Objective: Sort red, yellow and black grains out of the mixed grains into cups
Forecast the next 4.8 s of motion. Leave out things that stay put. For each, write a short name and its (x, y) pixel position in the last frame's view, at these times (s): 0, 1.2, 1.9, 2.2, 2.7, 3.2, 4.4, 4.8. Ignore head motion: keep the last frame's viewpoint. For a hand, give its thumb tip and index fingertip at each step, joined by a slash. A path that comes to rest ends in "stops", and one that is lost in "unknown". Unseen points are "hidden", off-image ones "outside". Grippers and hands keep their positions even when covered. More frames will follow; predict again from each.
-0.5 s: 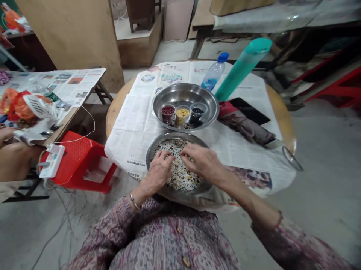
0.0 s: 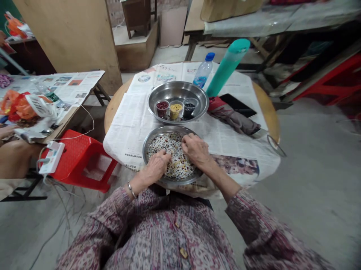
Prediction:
left hand: (165, 160)/(170, 161) (165, 151)/(171, 151) (177, 146)/(181, 145) (166, 143)/(169, 144) (171, 153)/(175, 154) (168, 151)/(171, 151) (177, 153)/(181, 152) (166, 164)/(165, 157)
right hand: (183, 144)/(180, 145) (179, 152)/(173, 152) (183, 153)/(183, 149) (183, 158)/(177, 160) (181, 152)/(176, 151) (178, 151)/(174, 151) (186, 154)/(184, 153) (181, 158)/(176, 158)

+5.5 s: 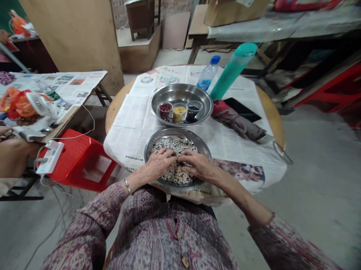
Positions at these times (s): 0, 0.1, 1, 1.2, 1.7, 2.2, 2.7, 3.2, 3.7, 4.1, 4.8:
left hand: (172, 164)/(175, 160) (168, 167)/(172, 167) (168, 160)/(169, 162) (168, 161)/(170, 163) (167, 172)/(168, 164) (169, 149)/(169, 143) (187, 178)/(188, 171) (158, 155)/(166, 152) (167, 169)/(166, 158) (169, 158)/(175, 156) (182, 169)/(184, 169)
right hand: (182, 166)/(177, 163) (186, 161)/(180, 163) (165, 109)/(162, 109) (165, 108)/(163, 109) (174, 163)/(171, 166) (183, 150)/(181, 147) (195, 162)/(185, 158) (172, 173)/(166, 170) (179, 152)/(178, 152) (180, 156)/(172, 153) (197, 161)/(186, 153)

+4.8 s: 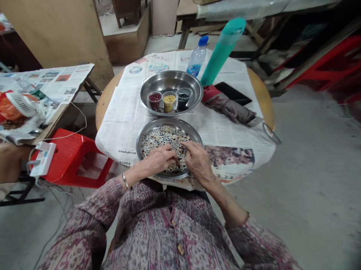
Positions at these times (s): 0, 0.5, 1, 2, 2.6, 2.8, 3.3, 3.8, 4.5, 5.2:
left hand: (174, 159)/(176, 159) (166, 144)/(171, 143) (169, 155)/(175, 152) (171, 147)/(178, 146) (171, 155)/(177, 155) (160, 141)/(166, 139) (162, 147)/(165, 141) (161, 138)/(166, 130) (168, 162)/(172, 160) (165, 147)/(167, 144)
right hand: (188, 150)/(178, 143) (187, 150)/(177, 144) (188, 150)/(178, 142) (189, 150)/(180, 140) (188, 150)/(179, 141) (187, 150)/(178, 141) (168, 144)/(166, 140) (177, 136)/(169, 132) (175, 157)/(172, 157) (171, 145)/(168, 146)

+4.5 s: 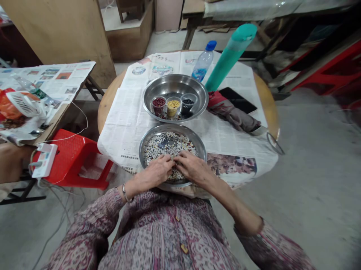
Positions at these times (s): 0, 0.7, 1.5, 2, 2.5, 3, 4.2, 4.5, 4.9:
left hand: (171, 169)/(175, 167) (168, 153)/(170, 149) (157, 160)/(162, 160) (150, 162)/(158, 151) (151, 162)/(161, 155) (153, 162)/(161, 157) (151, 163)/(160, 154) (153, 162)/(159, 152) (160, 164)/(162, 154)
right hand: (178, 164)/(174, 164) (174, 152)/(171, 152) (173, 158)/(168, 158) (153, 159)/(149, 150) (178, 158)/(175, 158) (174, 151)/(170, 148) (166, 151)/(166, 142) (156, 168)/(153, 165) (180, 155)/(173, 151)

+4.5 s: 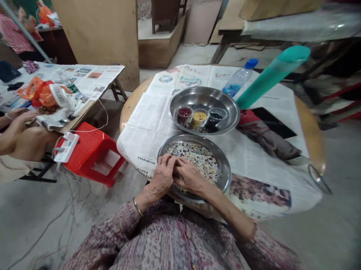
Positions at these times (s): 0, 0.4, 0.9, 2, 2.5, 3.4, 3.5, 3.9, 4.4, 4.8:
left hand: (170, 169)/(178, 159) (177, 172)/(182, 162) (199, 182)/(203, 180) (188, 185)/(190, 186) (193, 168)/(197, 168) (207, 184)/(211, 174) (206, 177)/(210, 173) (195, 161)/(195, 149) (197, 170)/(199, 171) (197, 176)/(201, 178)
right hand: (172, 175)/(169, 172) (201, 168)/(193, 162) (213, 175)/(204, 165) (210, 174)/(203, 162) (211, 173)/(204, 162) (217, 173)/(214, 160) (217, 172)/(214, 160) stops

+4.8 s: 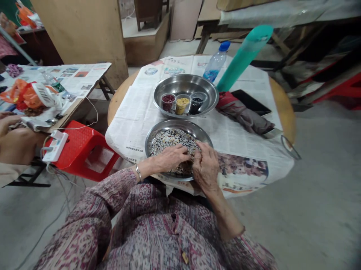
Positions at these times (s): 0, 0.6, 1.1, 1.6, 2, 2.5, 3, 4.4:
left hand: (182, 158)/(187, 161) (179, 150)/(182, 153) (160, 149)/(165, 151) (154, 152)/(163, 140) stops
right hand: (197, 151)/(193, 141) (197, 151)/(194, 141) (178, 157)/(182, 148) (163, 149)/(158, 149) (174, 149)/(171, 148) (177, 146)/(172, 146) (173, 158)/(169, 156) (171, 150)/(174, 141)

